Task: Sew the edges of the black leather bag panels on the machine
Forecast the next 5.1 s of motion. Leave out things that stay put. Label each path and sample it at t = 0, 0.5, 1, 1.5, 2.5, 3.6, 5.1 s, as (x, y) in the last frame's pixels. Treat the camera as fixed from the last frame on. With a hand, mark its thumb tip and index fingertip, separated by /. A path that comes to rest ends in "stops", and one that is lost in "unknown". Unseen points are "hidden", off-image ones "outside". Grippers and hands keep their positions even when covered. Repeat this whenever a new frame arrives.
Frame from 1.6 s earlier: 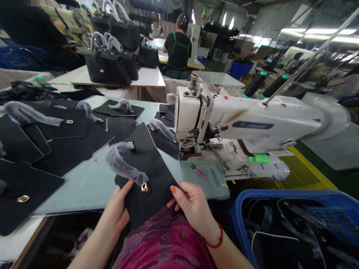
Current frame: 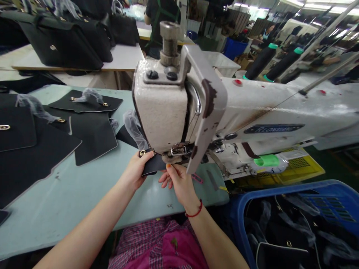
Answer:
black leather bag panel with wrapped handle: (151, 155) (152, 156) (150, 156) (147, 153) (139, 140) (129, 172) (132, 174)
pink thread snips: (196, 179) (196, 179) (196, 179) (196, 179) (196, 179) (196, 179) (151, 161)
left hand: (156, 151)/(156, 151) (158, 159)/(160, 161) (159, 160)/(158, 163) (159, 157)/(157, 160) (156, 161)/(156, 164) (172, 179)/(175, 174) unknown
right hand: (168, 163)/(163, 176) (168, 164)/(163, 178) (165, 166)/(160, 180) (165, 163)/(157, 176) (165, 161)/(162, 177) (185, 172)/(180, 174) (156, 169)/(157, 165)

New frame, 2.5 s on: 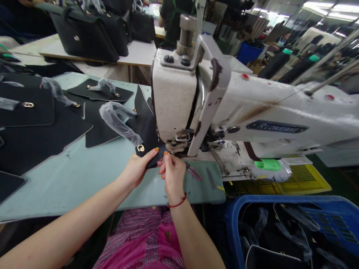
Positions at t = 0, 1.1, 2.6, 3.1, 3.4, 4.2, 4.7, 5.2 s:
black leather bag panel with wrapped handle: (145, 131) (132, 160) (134, 161) (134, 161) (134, 161) (132, 162) (131, 167) (131, 159)
black leather bag panel with wrapped handle: (137, 124) (137, 124) hidden (154, 83) hidden hidden hidden hidden
pink thread snips: (193, 171) (193, 171) (154, 149) (195, 172) (199, 176) stops
left hand: (159, 151)/(159, 154) (172, 170)/(176, 167) unknown
right hand: (167, 152)/(162, 167) (185, 165)/(180, 167) (158, 158)/(159, 155) (198, 178)/(196, 172) (192, 174)/(190, 169) (172, 167)/(171, 178) (173, 167)/(177, 180) (172, 164)/(174, 177)

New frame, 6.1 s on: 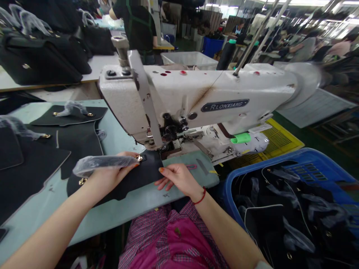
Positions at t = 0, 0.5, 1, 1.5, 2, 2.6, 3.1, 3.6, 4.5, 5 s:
black leather bag panel with wrapped handle: (117, 175) (113, 173) (112, 172) (115, 172) (122, 166) (122, 168) (120, 169) (119, 167) (123, 182) (131, 185)
left hand: (136, 164)/(137, 158) (138, 167)/(138, 161) (137, 167)/(137, 160) (135, 153)/(138, 154) unknown
right hand: (160, 168)/(160, 179) (160, 171)/(162, 182) (160, 170)/(162, 182) (157, 160)/(160, 174) (155, 152)/(159, 167) (156, 154)/(159, 166) (157, 154)/(158, 166) (158, 159)/(158, 171) (159, 178)/(160, 188) (161, 159)/(152, 165)

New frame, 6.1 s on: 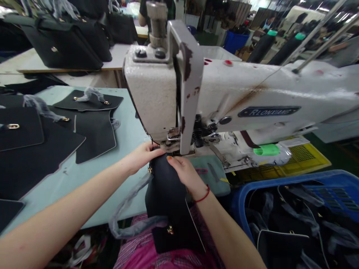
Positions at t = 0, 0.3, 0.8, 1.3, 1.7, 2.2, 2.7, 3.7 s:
black leather bag panel with wrapped handle: (168, 202) (163, 201) (164, 207) (162, 209) (161, 208) (161, 205) (160, 197) (157, 175)
left hand: (167, 151)/(168, 145) (148, 175)/(146, 162) (163, 181)/(161, 175) (161, 181)/(158, 177) (162, 180)/(160, 179) (161, 180)/(160, 176) (161, 170)/(160, 167) (159, 149)/(157, 146)
right hand: (169, 158)/(173, 170) (172, 185)/(174, 193) (170, 197)/(168, 196) (175, 195)/(185, 213) (176, 194)/(185, 212) (176, 194)/(185, 211) (175, 182)/(184, 198) (170, 158)/(178, 171)

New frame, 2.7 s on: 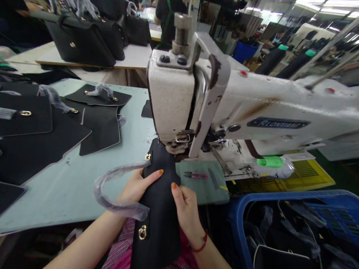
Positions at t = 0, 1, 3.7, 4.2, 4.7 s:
black leather bag panel with wrapped handle: (158, 198) (158, 176) (145, 154) (144, 154) (151, 160)
left hand: (163, 170)/(161, 168) (162, 149)/(160, 147) unknown
right hand: (175, 185)/(182, 202) (172, 160)/(179, 174) (164, 155)/(159, 167) (164, 155)/(158, 167) (166, 160)/(165, 172)

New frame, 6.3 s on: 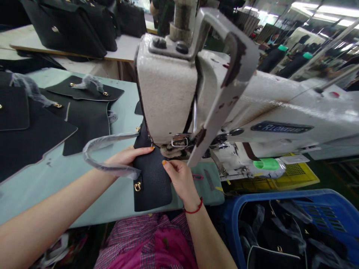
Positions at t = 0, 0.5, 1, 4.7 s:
black leather bag panel with wrapped handle: (151, 163) (151, 162) (155, 164) (158, 168)
left hand: (154, 152)/(157, 152) (155, 151)/(158, 151) (155, 164)/(158, 160) (159, 163)/(163, 162)
right hand: (163, 162)/(163, 174) (164, 162)/(170, 176) (177, 161)/(178, 167) (179, 162)/(183, 173)

